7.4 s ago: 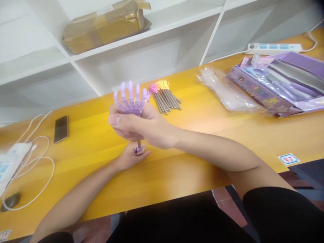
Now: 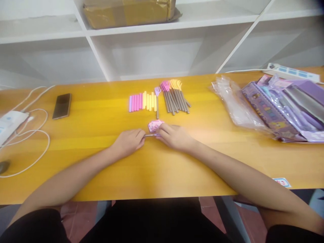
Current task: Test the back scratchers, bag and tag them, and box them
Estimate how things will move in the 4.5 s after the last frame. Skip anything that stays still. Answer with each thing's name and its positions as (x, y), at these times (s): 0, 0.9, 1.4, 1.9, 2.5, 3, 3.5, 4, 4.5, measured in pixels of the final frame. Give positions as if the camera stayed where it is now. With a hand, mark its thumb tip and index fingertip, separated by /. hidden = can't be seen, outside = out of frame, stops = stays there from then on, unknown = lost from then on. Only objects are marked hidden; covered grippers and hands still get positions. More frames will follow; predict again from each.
purple telescopic back scratcher: (149, 136) (150, 141) (169, 131) (198, 139) (196, 136) (186, 126) (138, 122) (133, 125) (132, 125)
left hand: (143, 137)/(141, 138) (141, 142)/(138, 143) (124, 128)/(126, 131) (127, 130)/(128, 133) (126, 129)/(126, 133) (127, 127)/(125, 130) stops
right hand: (156, 137)/(157, 133) (154, 143)/(156, 139) (216, 133)/(216, 124) unknown

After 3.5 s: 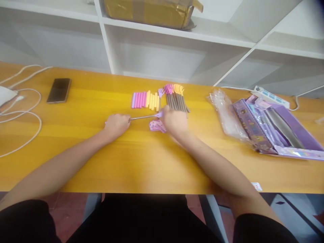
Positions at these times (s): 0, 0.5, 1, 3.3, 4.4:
purple telescopic back scratcher: (139, 118) (134, 121) (133, 120) (196, 129) (137, 118)
left hand: (127, 120)/(125, 123) (127, 121)/(124, 124) (127, 121)/(124, 123) (135, 125)/(132, 127) (128, 120)/(129, 122)
right hand: (170, 113)/(169, 113) (150, 119)/(150, 121) (145, 121)/(148, 120) (275, 132)/(283, 136) (155, 119)/(156, 118)

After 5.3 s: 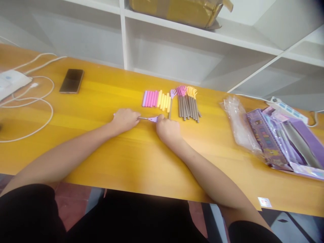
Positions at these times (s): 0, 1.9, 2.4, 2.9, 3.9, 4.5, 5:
purple telescopic back scratcher: (143, 118) (223, 133) (227, 128) (160, 111) (140, 117) stops
left hand: (137, 119)/(135, 120) (144, 121)/(142, 123) (144, 121)/(142, 123) (141, 117)/(139, 119) (137, 117)/(133, 119) stops

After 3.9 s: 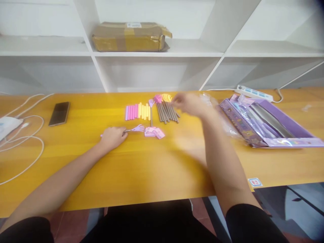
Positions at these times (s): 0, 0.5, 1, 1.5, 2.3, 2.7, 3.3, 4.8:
purple telescopic back scratcher: (127, 131) (126, 130) (125, 129) (125, 120) (129, 127) (145, 110) (161, 143) (149, 136)
purple handle grip: (109, 135) hidden hidden hidden (127, 147) (139, 125) hidden (160, 141)
clear plastic sleeve bag: hidden hidden hidden (201, 92) (116, 126) (114, 125) (111, 124) (115, 127)
left hand: (124, 132)/(122, 135) (123, 132)/(121, 135) (123, 131)/(120, 135) (125, 126)/(128, 126) (135, 134)/(132, 137) unknown
right hand: (171, 105)/(174, 106) (212, 113)/(220, 115) (230, 97)/(230, 101) (201, 80)/(198, 81) (135, 120)/(134, 117) (145, 104)/(145, 111) (161, 147)/(158, 147) (161, 141)/(164, 146)

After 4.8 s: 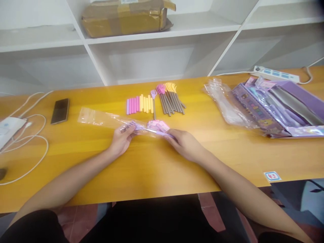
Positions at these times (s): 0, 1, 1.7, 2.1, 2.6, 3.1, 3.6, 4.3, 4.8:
purple telescopic back scratcher: (152, 131) (147, 134) (142, 129) (139, 129) (137, 128) (135, 127) (133, 127) (136, 132) (135, 137)
purple handle grip: (165, 135) (160, 140) (155, 134) (152, 136) (150, 136) (147, 137) (146, 137) (149, 137) (149, 142)
clear plastic sleeve bag: (115, 122) (116, 119) (114, 119) (114, 118) (116, 116) (121, 118) (121, 119) (130, 131) (130, 138)
left hand: (135, 126)/(134, 126) (142, 134)/(147, 140) (137, 127)/(141, 131) (135, 125)/(140, 131) (137, 125)/(142, 129) (143, 133)/(148, 135) (147, 137)/(151, 142) (151, 143)/(155, 147) (154, 152)/(158, 155)
right hand: (166, 136)/(169, 141) (159, 143)/(159, 146) (165, 142)/(163, 143) (164, 143)/(159, 145) (162, 143)/(160, 146) (159, 144)/(159, 147) (157, 145)/(158, 147) (159, 144)/(161, 151) (156, 148)/(157, 153)

